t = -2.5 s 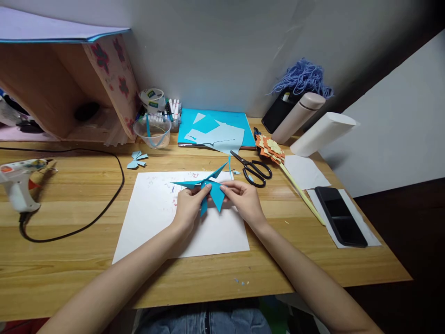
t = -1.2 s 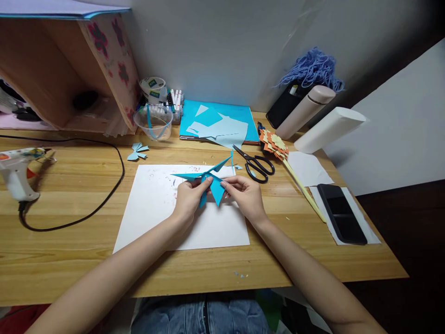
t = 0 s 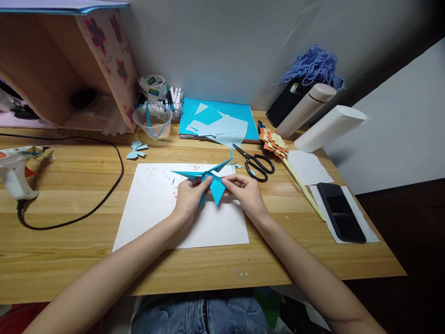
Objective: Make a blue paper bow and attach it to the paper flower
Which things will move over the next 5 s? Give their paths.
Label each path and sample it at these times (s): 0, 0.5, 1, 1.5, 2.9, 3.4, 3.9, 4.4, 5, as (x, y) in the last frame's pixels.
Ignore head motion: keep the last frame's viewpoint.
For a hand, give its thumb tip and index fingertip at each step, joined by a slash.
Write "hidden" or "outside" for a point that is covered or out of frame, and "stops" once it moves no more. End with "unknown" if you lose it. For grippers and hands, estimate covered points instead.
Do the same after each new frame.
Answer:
right hand: (221, 180)/(222, 182) (222, 181)/(222, 183) (221, 182)/(222, 182) (222, 189)/(217, 185) (218, 192)/(212, 188) (218, 191)/(213, 190) (219, 193)/(211, 189) (217, 186)/(220, 186) (215, 188)/(218, 187)

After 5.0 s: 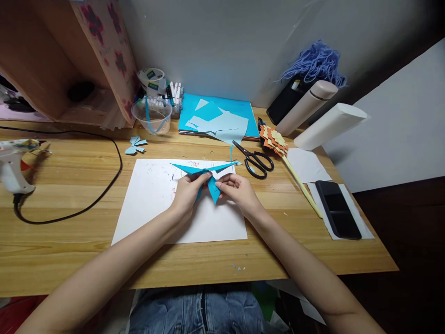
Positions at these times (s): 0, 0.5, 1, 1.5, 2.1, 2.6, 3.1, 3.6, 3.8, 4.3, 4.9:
blue folded paper bow: (206, 173) (207, 173) (215, 168) (213, 184) (202, 184) (202, 186) (202, 185) (202, 186) (201, 185) (203, 189) (205, 189)
left hand: (214, 173)/(211, 175) (214, 173)/(213, 175) (221, 178)/(220, 180) (218, 187)/(207, 191) (211, 181)/(207, 190) (212, 182)/(213, 189) (211, 181)/(212, 189) (212, 182)/(210, 187) (211, 182)/(211, 186) (214, 186)/(215, 189) (216, 186)/(213, 191)
right hand: (215, 184)/(218, 183) (217, 184)/(220, 184) (222, 180)/(226, 178) (219, 186)/(217, 187) (216, 189)/(215, 185) (222, 185)/(218, 184) (223, 190)/(217, 192) (223, 189)/(215, 190) (221, 183)/(218, 184) (218, 181)/(220, 183) (219, 181)/(226, 177)

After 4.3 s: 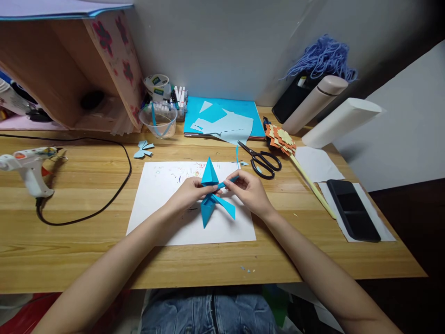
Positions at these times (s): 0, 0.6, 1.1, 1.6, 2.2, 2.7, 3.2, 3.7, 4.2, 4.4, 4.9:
left hand: (221, 187)/(222, 190) (222, 187)/(220, 192) (223, 192)/(218, 194) (221, 188)/(218, 192) (223, 191)/(219, 193) (225, 191)/(221, 192) (224, 190)/(218, 193) (221, 191)/(220, 193) (217, 189)/(215, 192) (215, 190)/(212, 191) (221, 191)/(219, 191)
right hand: (224, 182)/(227, 184) (225, 182)/(232, 178) (227, 179)/(236, 177) (229, 177)/(237, 176) (223, 187)/(230, 178) (224, 186)/(228, 178) (220, 193)/(223, 181) (223, 190)/(225, 191) (225, 187)/(227, 192) (226, 186)/(228, 191) (222, 189)/(226, 191)

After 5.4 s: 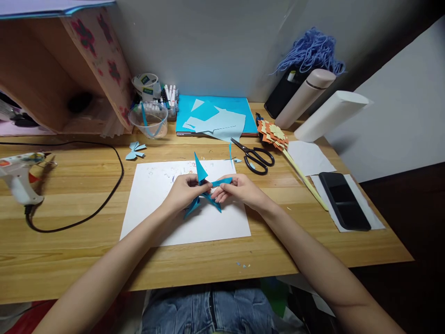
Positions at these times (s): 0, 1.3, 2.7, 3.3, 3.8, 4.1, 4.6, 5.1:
blue folded paper bow: (204, 186) (206, 186) (210, 178) (204, 177) (199, 181) (199, 181) (198, 182) (197, 194)
left hand: (214, 185)/(210, 188) (214, 184)/(213, 190) (210, 181)/(215, 187) (207, 178)/(207, 186) (210, 180)/(208, 185) (208, 175)/(207, 182) (207, 175)/(205, 182) (212, 200)/(213, 194)
right hand: (217, 188)/(213, 192) (215, 183)/(217, 189) (228, 190)/(217, 190) (223, 189)/(210, 190) (212, 191)/(214, 184) (212, 193)/(213, 185) (211, 192)/(211, 186) (225, 184)/(219, 183)

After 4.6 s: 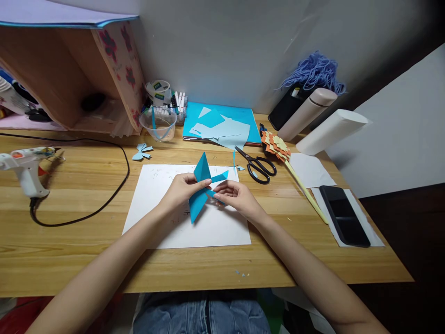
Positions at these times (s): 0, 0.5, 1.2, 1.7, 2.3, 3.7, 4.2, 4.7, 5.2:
blue folded paper bow: (202, 186) (202, 198) (206, 188) (195, 180) (185, 163) (212, 154) (211, 152) (215, 173) (222, 167)
black scissors: (254, 163) (254, 163) (254, 163) (253, 161) (254, 158) (232, 184) (234, 184) (263, 166) (271, 162)
left hand: (213, 180)/(209, 187) (217, 204)/(218, 198) (215, 181)/(215, 195) (207, 177)/(202, 185) (198, 161)/(194, 167) (225, 158)/(220, 163) (225, 153)/(218, 160) (217, 170)/(218, 168) (198, 168)/(198, 156)
right hand: (215, 197)/(215, 191) (229, 190)/(224, 188) (228, 195)/(218, 195) (252, 170)/(255, 167) (258, 167)/(264, 162) (237, 193)/(225, 200) (240, 196)/(225, 200) (252, 165)/(243, 171) (244, 169)/(249, 169)

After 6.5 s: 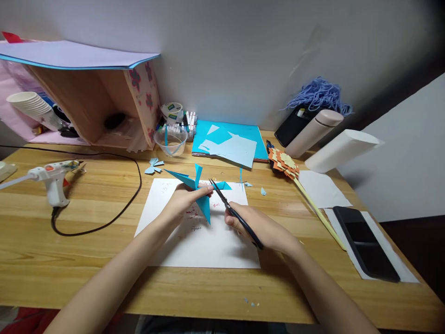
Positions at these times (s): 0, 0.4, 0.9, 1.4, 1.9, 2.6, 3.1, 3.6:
blue folded paper bow: (197, 189) (195, 190) (194, 191) (195, 189) (195, 191) (195, 191) (198, 193) (206, 202)
black scissors: (231, 210) (228, 210) (227, 211) (227, 210) (227, 211) (226, 211) (253, 192) (248, 198)
small blue paper bow tail piece: (223, 186) (223, 186) (223, 186) (223, 186) (223, 186) (223, 186) (223, 186) (231, 207)
left hand: (213, 187)/(211, 191) (213, 188)/(209, 194) (211, 187)/(208, 193) (212, 187)/(209, 194) (212, 188)/(210, 195) (212, 188)/(210, 195) (214, 192)/(212, 198) (224, 206)/(222, 211)
right hand: (221, 219)/(232, 223) (229, 217)/(231, 229) (220, 220)/(232, 226) (217, 219)/(231, 226) (227, 219)/(229, 228) (226, 221)/(227, 228) (239, 192)/(239, 199) (227, 206)/(235, 203)

